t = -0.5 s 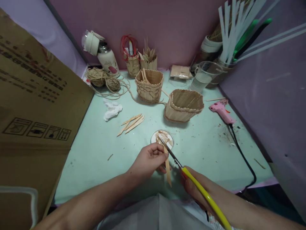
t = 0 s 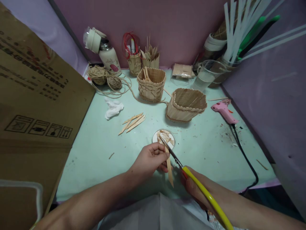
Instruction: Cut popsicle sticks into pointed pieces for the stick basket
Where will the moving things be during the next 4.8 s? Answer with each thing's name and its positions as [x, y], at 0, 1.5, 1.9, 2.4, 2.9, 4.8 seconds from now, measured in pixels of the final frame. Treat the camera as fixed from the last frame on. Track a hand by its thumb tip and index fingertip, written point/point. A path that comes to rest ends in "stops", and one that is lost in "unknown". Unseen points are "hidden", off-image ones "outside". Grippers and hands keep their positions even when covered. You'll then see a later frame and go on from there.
yellow and red handled scissors: [187, 172] [185, 172] [202, 161] [253, 97] [244, 98] hidden
wooden popsicle stick: [169, 167] [171, 170] [163, 165] [134, 116] hidden hidden
left hand: [174, 154]/[168, 155] [173, 157]/[168, 160] [167, 153]/[165, 156] [137, 114]/[137, 110] [158, 136]/[160, 137] [140, 60]/[136, 73]
right hand: [181, 176]/[187, 191] [174, 174]/[185, 187] [195, 166]/[199, 174] [247, 87]/[230, 103] [235, 94]/[224, 110] unknown

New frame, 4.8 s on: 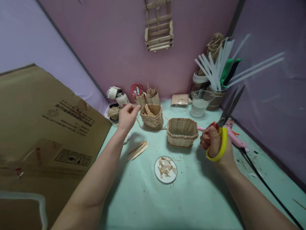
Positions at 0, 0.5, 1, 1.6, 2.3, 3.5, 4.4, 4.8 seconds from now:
yellow and red handled scissors: hidden [217, 128] [214, 129] [199, 165] [183, 188] [179, 200] [192, 200] [215, 195]
wooden popsicle stick: hidden hidden [152, 102] [165, 164] [162, 180] [166, 201] [162, 190] [177, 198]
left hand: [139, 105]/[137, 113] [150, 110]/[146, 109] [143, 99]/[142, 100] [152, 151]/[149, 155] [163, 163]/[163, 167] [168, 175]/[165, 181] [159, 169]/[157, 172] [170, 195]/[166, 190]

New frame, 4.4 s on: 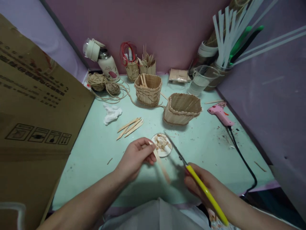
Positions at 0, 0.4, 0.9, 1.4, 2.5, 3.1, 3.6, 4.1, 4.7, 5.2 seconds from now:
yellow and red handled scissors: [190, 170] [214, 165] [197, 162] [185, 175] [183, 174] [187, 170] [254, 101] [232, 106] [228, 108] [228, 109]
wooden popsicle stick: [161, 164] [176, 170] [166, 167] [165, 167] [165, 172] [159, 164] [124, 118] hidden hidden hidden
left hand: [158, 145]/[154, 148] [170, 168]/[164, 164] [172, 159]/[168, 161] [168, 154]/[165, 156] [167, 157]/[164, 158] [163, 149]/[160, 152] [129, 117]/[130, 115] [127, 84]/[126, 92] [145, 77]/[140, 77] [142, 39]/[137, 43]
right hand: [179, 178]/[188, 183] [189, 165]/[197, 169] [183, 169]/[188, 170] [175, 186]/[183, 190] [173, 180]/[185, 189] [178, 173]/[189, 184] [262, 97]/[228, 111] [231, 104]/[214, 116] [223, 107]/[210, 118] [222, 108]/[209, 117]

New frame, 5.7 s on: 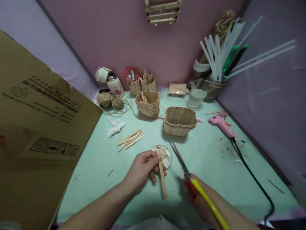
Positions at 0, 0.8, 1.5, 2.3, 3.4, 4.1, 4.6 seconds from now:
yellow and red handled scissors: [205, 150] [180, 192] [178, 191] [179, 192] [189, 186] [202, 176] [190, 181]
wooden popsicle stick: [162, 175] [161, 182] [163, 188] [164, 193] [163, 182] [177, 191] [161, 176]
left hand: [164, 155]/[160, 161] [165, 166]/[160, 171] [167, 166]/[161, 171] [166, 168]/[162, 173] [164, 168]/[160, 171] [178, 198]/[182, 197] [168, 173]/[164, 171]

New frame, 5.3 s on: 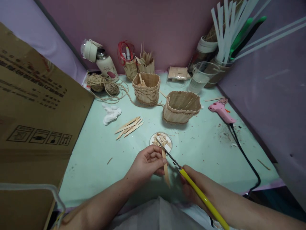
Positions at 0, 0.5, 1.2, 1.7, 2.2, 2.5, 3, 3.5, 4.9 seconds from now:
yellow and red handled scissors: [184, 174] [183, 173] [183, 174] [184, 174] [191, 169] [224, 117] [211, 100] [213, 99] [232, 118]
wooden popsicle stick: [165, 167] [165, 169] [164, 170] [165, 170] [159, 168] [141, 143] [122, 117] hidden hidden
left hand: [170, 159]/[163, 156] [170, 161]/[165, 159] [168, 162]/[166, 162] [168, 161]/[166, 160] [163, 156]/[161, 155] [146, 135]/[146, 133] [124, 119]/[122, 115] [116, 101]/[118, 106] [156, 119]/[151, 120]
right hand: [174, 188]/[183, 189] [172, 184]/[187, 191] [175, 181]/[183, 188] [173, 183]/[178, 189] [181, 175]/[190, 181] [201, 126]/[206, 124] [206, 110]/[216, 103] [206, 107]/[215, 102] [213, 126]/[216, 120]

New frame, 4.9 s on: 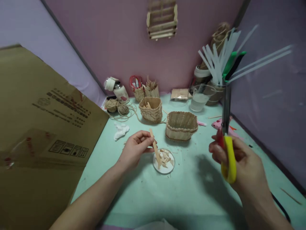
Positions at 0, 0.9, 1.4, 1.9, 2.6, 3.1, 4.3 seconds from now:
yellow and red handled scissors: [225, 137] [185, 194] [183, 192] [183, 192] [184, 193] [184, 192] [191, 186]
wooden popsicle stick: [155, 148] [167, 186] [167, 189] [168, 191] [169, 193] stops
left hand: [156, 137]/[152, 138] [170, 173]/[165, 173] [171, 174]/[166, 173] [171, 173]/[167, 175] [171, 175]/[168, 179] [171, 175]/[168, 179] [172, 179]/[168, 179]
right hand: [208, 145]/[213, 139] [175, 202]/[186, 212] [174, 199]/[184, 210] [174, 204]/[188, 213] [174, 197]/[183, 219] [173, 194]/[182, 214] [178, 195]/[192, 204]

